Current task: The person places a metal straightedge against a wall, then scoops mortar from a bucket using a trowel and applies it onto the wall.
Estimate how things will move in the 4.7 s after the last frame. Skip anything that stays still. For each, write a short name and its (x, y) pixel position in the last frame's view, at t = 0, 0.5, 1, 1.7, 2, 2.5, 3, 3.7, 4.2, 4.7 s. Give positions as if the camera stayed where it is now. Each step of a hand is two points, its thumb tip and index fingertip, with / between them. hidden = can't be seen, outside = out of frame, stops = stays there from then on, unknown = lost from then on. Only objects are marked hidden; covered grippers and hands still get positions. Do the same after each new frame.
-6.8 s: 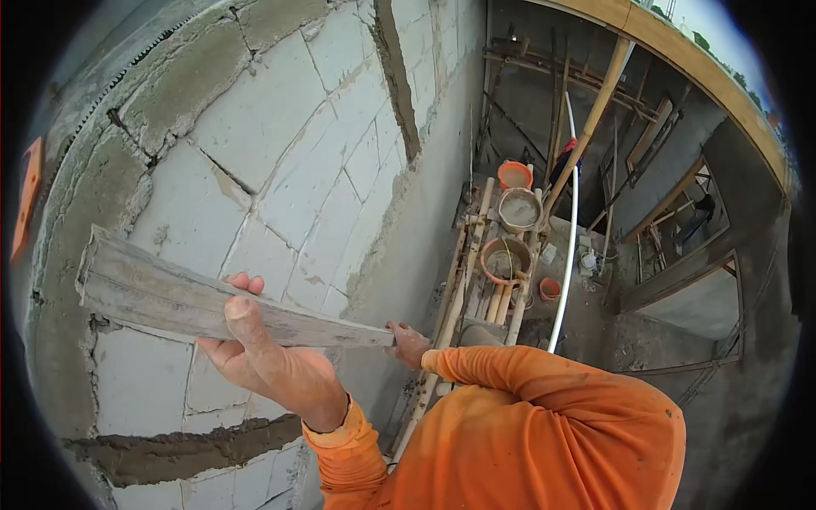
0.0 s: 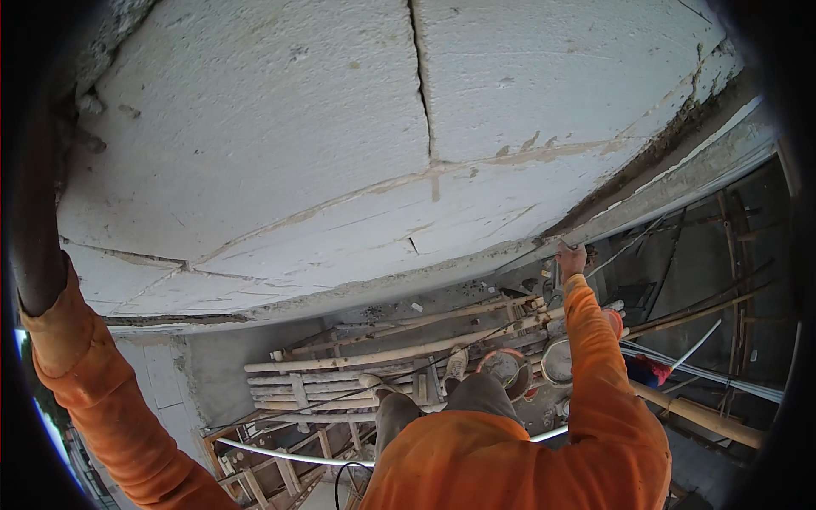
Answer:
long hollow metal straightedge: (663, 194) (608, 231) (515, 225) (311, 308) (294, 361) (305, 383) (307, 369) (306, 372) (306, 374) (309, 367)
right hand: (558, 240)/(563, 239) (513, 276)/(520, 279) (432, 314)/(446, 302) (320, 345)/(330, 328) (265, 391)/(267, 350) (277, 416)/(276, 386) (276, 406)/(275, 381) (280, 419)/(283, 382) (291, 423)/(290, 395) (293, 431)/(287, 399)

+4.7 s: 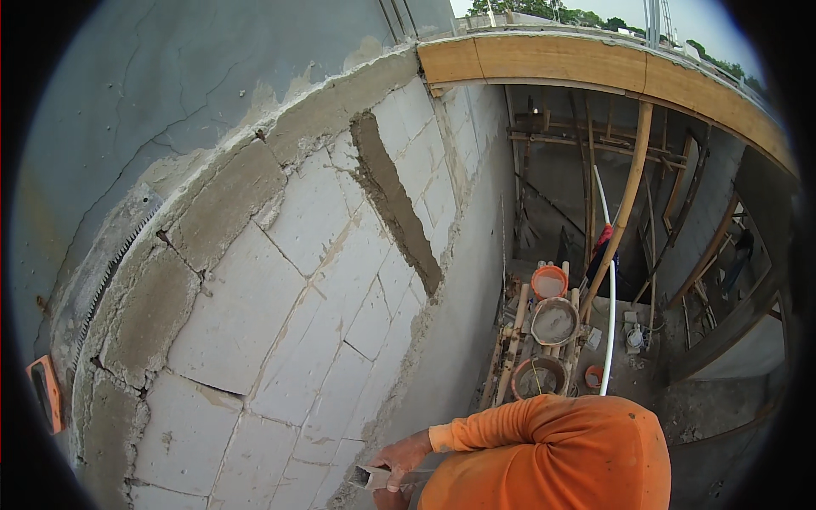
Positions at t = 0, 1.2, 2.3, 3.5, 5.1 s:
long hollow metal straightedge: (386, 478) (409, 479) (402, 487) (381, 487) (277, 499)
left hand: (412, 489)/(400, 484) (438, 478)/(426, 478) (433, 479)/(417, 486) (423, 487)/(406, 492) outside
right hand: (396, 491)/(376, 483) outside/(378, 509) outside outside/(343, 502) outside

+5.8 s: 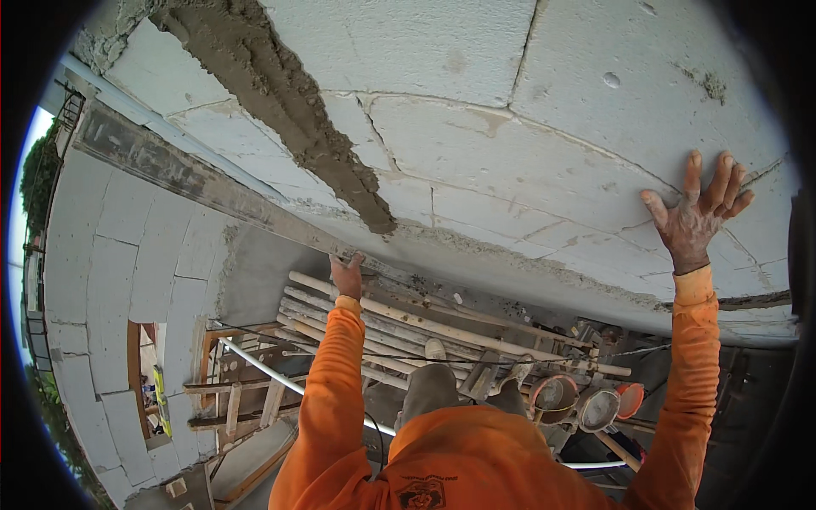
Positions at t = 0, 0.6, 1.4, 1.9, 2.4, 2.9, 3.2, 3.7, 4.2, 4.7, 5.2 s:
long hollow metal straightedge: (249, 207) (265, 210) (273, 185) (268, 185) (277, 186) (276, 193) (275, 191) (292, 174) (312, 167) (301, 182) (308, 178)
left hand: (359, 253)/(344, 245) (356, 238)/(336, 230) (364, 229)/(350, 231) (361, 226)/(347, 228) (366, 228)/(350, 230) (355, 225)/(340, 228) (360, 226)/(346, 228) (361, 225)/(346, 226) (367, 225)/(353, 224) (364, 224)/(350, 225) (373, 229)/(357, 227)
right hand: (641, 198)/(687, 146) (646, 200)/(702, 162) (648, 200)/(702, 159) (648, 201)/(701, 160) (648, 201)/(703, 160) (648, 202)/(703, 161) (649, 202)/(703, 161) (646, 205)/(701, 172) (647, 200)/(699, 163) stops

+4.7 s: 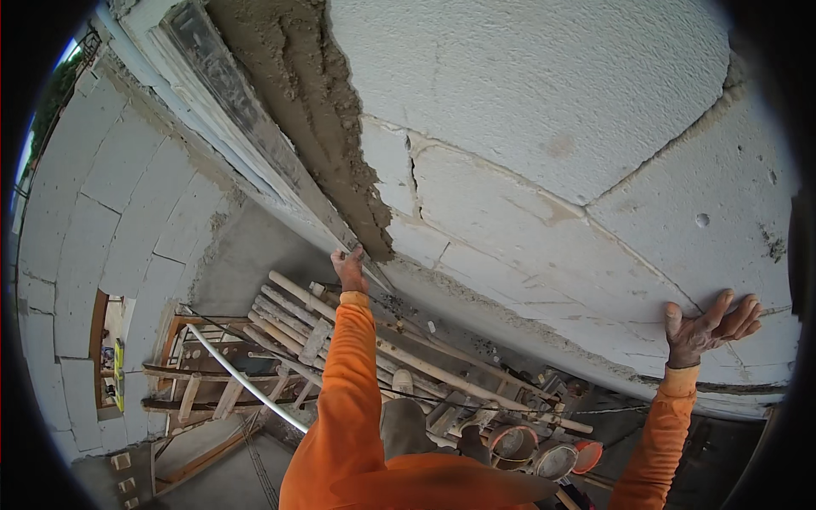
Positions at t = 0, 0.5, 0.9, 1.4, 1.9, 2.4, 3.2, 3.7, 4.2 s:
long hollow metal straightedge: (303, 189) (311, 186) (287, 188) (284, 187) (278, 220) (283, 307) (447, 301) (342, 318) (384, 306)
left hand: (360, 248)/(344, 245) (368, 254)/(352, 248) (355, 249)/(338, 244) (360, 252)/(344, 249) (373, 274)/(357, 268) (381, 328)/(370, 320) (388, 381)/(359, 317) (356, 348)/(323, 312) (408, 312)/(392, 297)

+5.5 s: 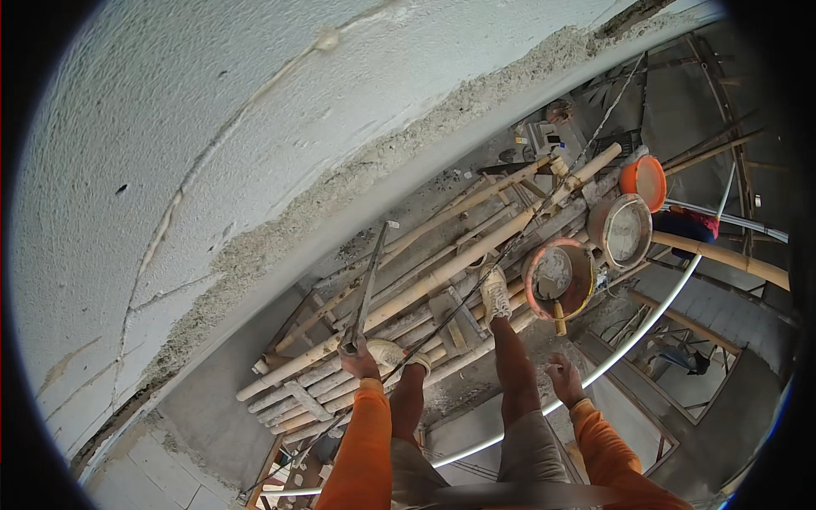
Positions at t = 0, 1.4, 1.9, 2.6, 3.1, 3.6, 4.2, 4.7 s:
long hollow metal straightedge: (369, 287) (388, 288) (388, 288) hidden hidden hidden hidden hidden
orange mortar bucket with yellow handle: (560, 278) (568, 276) (637, 343) (567, 363) (479, 452) (453, 447) (458, 437) (454, 458)
trowel with wooden handle: (556, 310) (570, 295) (643, 385) hidden hidden (499, 388) (472, 382) (458, 420)
left hand: (361, 337)/(350, 336) (379, 368)/(348, 355) (512, 393)/(462, 353) (510, 466)/(438, 442) outside/(450, 508) outside outside outside
right hand: (550, 369)/(552, 358) (589, 293)/(577, 304) (691, 355)/(665, 372) unknown

